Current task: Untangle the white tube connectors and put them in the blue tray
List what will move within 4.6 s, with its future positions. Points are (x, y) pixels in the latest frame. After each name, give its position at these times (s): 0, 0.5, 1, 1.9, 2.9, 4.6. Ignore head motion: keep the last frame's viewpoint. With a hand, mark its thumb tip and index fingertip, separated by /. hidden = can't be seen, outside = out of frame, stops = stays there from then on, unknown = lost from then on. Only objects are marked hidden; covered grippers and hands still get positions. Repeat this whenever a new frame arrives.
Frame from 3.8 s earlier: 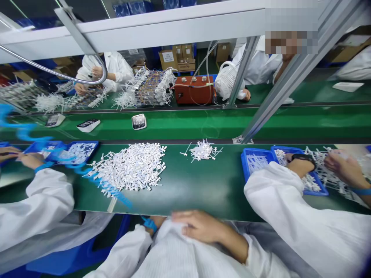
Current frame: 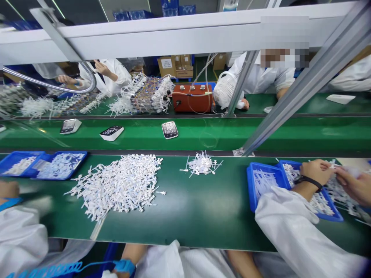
white tube connector: hidden hidden (164, 224) (200, 171) (204, 170) hidden

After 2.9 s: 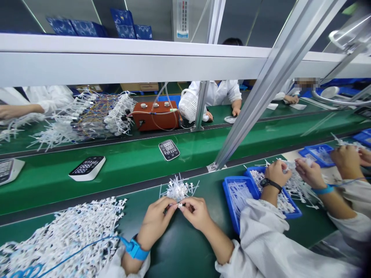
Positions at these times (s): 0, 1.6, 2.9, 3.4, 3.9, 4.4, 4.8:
white tube connector: (179, 205) hidden (162, 232) (168, 222) stops
left hand: (176, 205)/(178, 207) (246, 194)/(245, 196) outside (164, 221)/(169, 218) (163, 219)/(166, 220) (164, 219)/(166, 221) (165, 222)/(165, 219)
right hand: (182, 207)/(180, 206) (294, 165)/(286, 171) (168, 232)/(166, 232) (171, 224)/(170, 223) (171, 222)/(170, 221) stops

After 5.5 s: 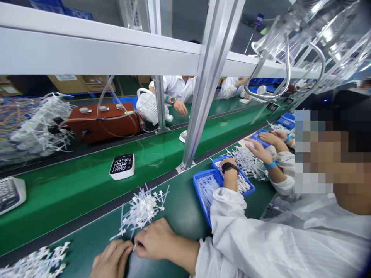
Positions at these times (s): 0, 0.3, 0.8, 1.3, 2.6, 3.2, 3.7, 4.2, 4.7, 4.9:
white tube connector: (135, 246) (136, 244) (134, 245) (134, 244) (129, 247) (121, 240) (124, 232) stops
left hand: (130, 248)/(132, 244) (132, 247)/(134, 243) (132, 246)/(133, 243) (130, 245)/(133, 243) (118, 259)/(121, 244) (117, 247)/(121, 243) (120, 239)/(125, 234) outside outside outside
right hand: (136, 248)/(140, 241) (136, 249)/(140, 242) (137, 248)/(139, 241) (136, 248)/(139, 241) (136, 244)/(136, 246) (134, 246)/(133, 248) (135, 249)/(134, 252) stops

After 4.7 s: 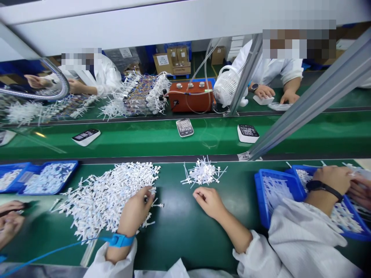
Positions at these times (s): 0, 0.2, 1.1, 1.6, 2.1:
blue tray of clear tubes: (277, 195) (277, 195) (277, 195) (277, 195) (265, 190)
white tube connector: (152, 190) (160, 189) (191, 197) (187, 198) (184, 198)
left hand: (153, 194)/(153, 188) (157, 192)/(157, 188) (191, 196)/(188, 195) (223, 201)/(224, 198) (271, 217)/(261, 207)

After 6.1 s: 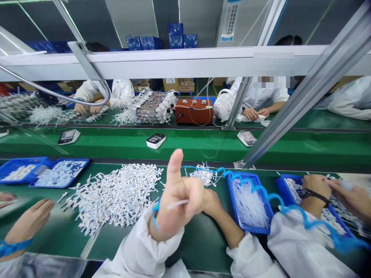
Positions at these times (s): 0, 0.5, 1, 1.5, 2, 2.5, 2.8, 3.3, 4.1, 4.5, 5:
white tube connector: hidden hidden (192, 196) (191, 195) (193, 196) (193, 195) (193, 195) (193, 195) (193, 195) (193, 196) (191, 189)
short clear tube: (177, 204) (193, 145) (203, 106) (186, 181) (190, 193) (191, 194) hidden hidden hidden hidden hidden

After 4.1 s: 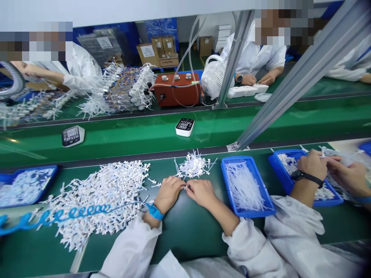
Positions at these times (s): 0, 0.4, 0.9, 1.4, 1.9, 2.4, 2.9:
white tube connector: (185, 187) (186, 188) (182, 182) (183, 183) (175, 173) stops
left hand: (183, 186)/(185, 186) (184, 185)/(184, 186) (180, 182)/(182, 184) (182, 184)/(183, 186) (172, 174)/(174, 170) (160, 180)/(163, 174) (155, 186)/(156, 184)
right hand: (187, 188)/(189, 187) (187, 188)/(189, 187) (182, 198)/(180, 196) outside outside (168, 251)/(165, 261) (170, 213)/(167, 217)

